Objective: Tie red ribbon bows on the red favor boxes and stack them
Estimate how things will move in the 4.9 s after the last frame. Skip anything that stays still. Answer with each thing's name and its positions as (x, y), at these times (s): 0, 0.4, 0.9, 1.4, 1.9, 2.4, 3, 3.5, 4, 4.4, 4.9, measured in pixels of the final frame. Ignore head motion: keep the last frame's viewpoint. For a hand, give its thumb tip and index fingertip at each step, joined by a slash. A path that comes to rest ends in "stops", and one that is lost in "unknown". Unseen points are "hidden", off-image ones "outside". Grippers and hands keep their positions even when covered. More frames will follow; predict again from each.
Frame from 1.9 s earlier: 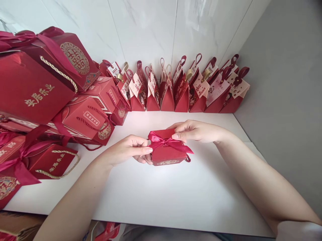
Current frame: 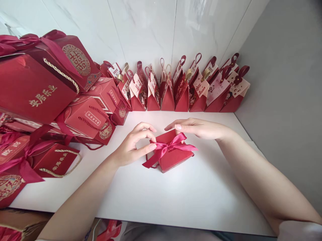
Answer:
small red favor box with ribbon bow: (170, 151) (164, 149) (161, 154) (162, 155) (161, 156) (163, 157) (156, 123) (159, 120) (158, 122) (158, 122) (157, 126)
left hand: (157, 144)/(156, 146) (155, 139)/(144, 143) (160, 148)/(144, 149) (161, 149)/(149, 152) (162, 149)/(147, 153) (149, 179)/(155, 132) (142, 125)/(143, 122) (153, 137)/(151, 143) (145, 136)/(146, 138) (153, 135)/(157, 142) (158, 141)/(155, 152)
right hand: (175, 129)/(178, 142) (171, 127)/(171, 143) (163, 130)/(166, 141) (178, 155)/(193, 160) (178, 180)/(187, 184) (195, 167)/(181, 135) unknown

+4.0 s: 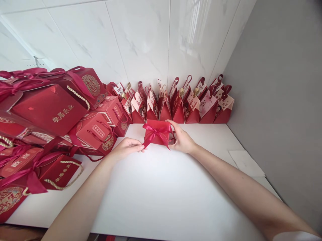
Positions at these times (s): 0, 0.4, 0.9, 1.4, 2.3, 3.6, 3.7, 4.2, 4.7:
small red favor box with ribbon bow: (157, 133) (157, 134) (157, 137) (154, 145) (152, 157) stops
left hand: (145, 146)/(147, 149) (153, 145)/(156, 153) (157, 152)/(155, 162) (136, 144)/(136, 145) (144, 144)/(140, 155) (145, 141)/(145, 152) (145, 142)/(144, 153) (148, 145)/(149, 144) (145, 159)/(133, 162)
right hand: (166, 146)/(166, 121) (165, 146)/(166, 122) (164, 149)/(165, 124) (164, 162)/(159, 132) (168, 156)/(176, 162) (176, 160)/(181, 168) (179, 160)/(184, 168) (175, 143)/(183, 150) (160, 142)/(166, 145)

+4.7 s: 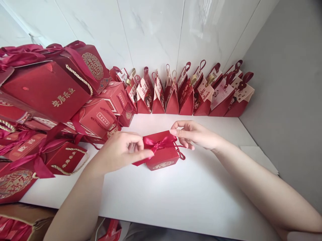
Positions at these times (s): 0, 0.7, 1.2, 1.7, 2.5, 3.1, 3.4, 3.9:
small red favor box with ribbon bow: (161, 151) (165, 146) (165, 150) (166, 147) (168, 145) (169, 148) (171, 146) (169, 159)
left hand: (152, 149)/(139, 152) (155, 136)/(148, 148) (157, 140)/(154, 150) (160, 147)/(150, 158) (156, 146)/(151, 154) (148, 167)/(145, 168) (156, 133)/(151, 132) (168, 152)/(167, 151)
right hand: (169, 132)/(174, 136) (170, 139)/(175, 147) (181, 158)/(180, 153) (174, 134)/(176, 142) (176, 136)/(184, 143) (180, 128)/(176, 139) (180, 131)/(182, 140) (171, 147)/(173, 150)

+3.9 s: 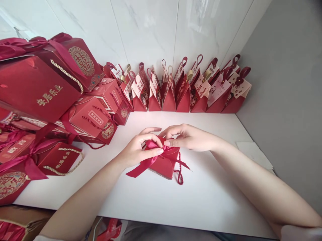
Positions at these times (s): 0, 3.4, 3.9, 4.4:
small red favor box with ribbon bow: (164, 158) (153, 132) (160, 126) (158, 124)
left hand: (163, 151)/(162, 150) (151, 133)/(146, 116) (152, 137)/(144, 113) (148, 136)/(145, 117)
right hand: (165, 146)/(168, 149) (160, 149)/(166, 111) (161, 138)/(170, 108) unknown

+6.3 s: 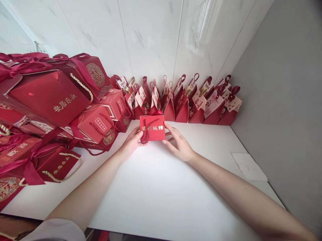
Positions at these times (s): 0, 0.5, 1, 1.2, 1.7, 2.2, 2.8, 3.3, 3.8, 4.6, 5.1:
left hand: (143, 131)/(146, 126) (144, 131)/(148, 129) (140, 130)/(148, 130) (135, 127)/(150, 134) (136, 127)/(155, 141) (137, 127)/(156, 137) (143, 133)/(150, 129) (138, 127)/(158, 138) (139, 129)/(157, 139) (153, 144)/(141, 123) (152, 143)/(142, 124)
right hand: (164, 142)/(165, 123) (166, 142)/(166, 125) (167, 143)/(168, 132) (166, 143)/(168, 134) (168, 141)/(165, 127) (169, 140)/(166, 127) (169, 145)/(156, 144) (169, 141)/(165, 131) (170, 141)/(165, 131) (168, 141)/(163, 130) (169, 141)/(165, 139)

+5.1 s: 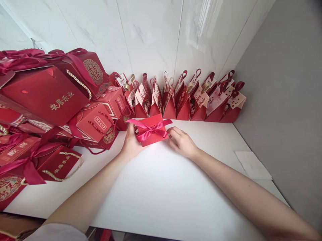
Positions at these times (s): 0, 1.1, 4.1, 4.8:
small red favor box with ribbon bow: (151, 130) (158, 142) hidden hidden
left hand: (153, 142)/(142, 122) (145, 132)/(139, 117) unknown

